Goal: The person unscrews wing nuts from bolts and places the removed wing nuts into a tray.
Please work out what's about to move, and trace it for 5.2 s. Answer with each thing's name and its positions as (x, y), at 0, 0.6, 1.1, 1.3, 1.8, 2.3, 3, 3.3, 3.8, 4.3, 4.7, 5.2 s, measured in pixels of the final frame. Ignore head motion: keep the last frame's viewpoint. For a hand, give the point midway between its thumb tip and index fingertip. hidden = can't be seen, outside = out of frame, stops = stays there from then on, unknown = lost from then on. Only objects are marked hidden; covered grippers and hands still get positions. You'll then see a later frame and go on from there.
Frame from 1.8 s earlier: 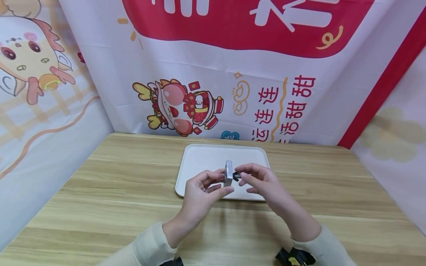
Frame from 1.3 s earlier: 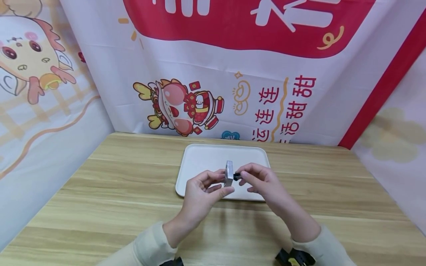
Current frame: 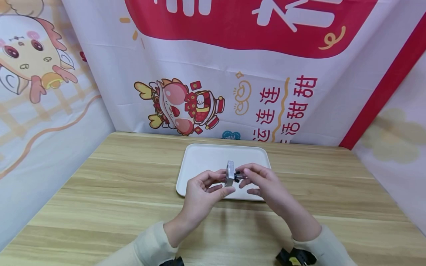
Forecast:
right hand: (235, 171) (236, 173) (234, 174) (232, 177) (238, 171) (236, 173) (237, 175) (239, 176) (235, 178) (237, 172) (237, 179) (239, 181)

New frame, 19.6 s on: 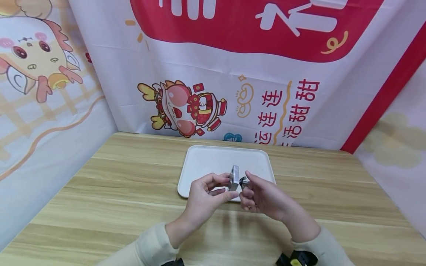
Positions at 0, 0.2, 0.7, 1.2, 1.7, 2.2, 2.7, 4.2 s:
right hand: (245, 182) (241, 182) (236, 180) (239, 178) (238, 183) (236, 185) (243, 176) (237, 183)

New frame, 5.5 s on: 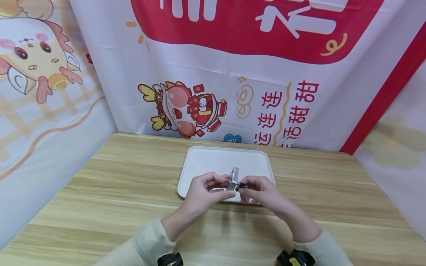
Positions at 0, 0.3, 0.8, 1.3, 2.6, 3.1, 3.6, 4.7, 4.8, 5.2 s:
right hand: (235, 191) (238, 182) (236, 189) (236, 185) (237, 182) (235, 181) (235, 182) (239, 173) (240, 172) (236, 180)

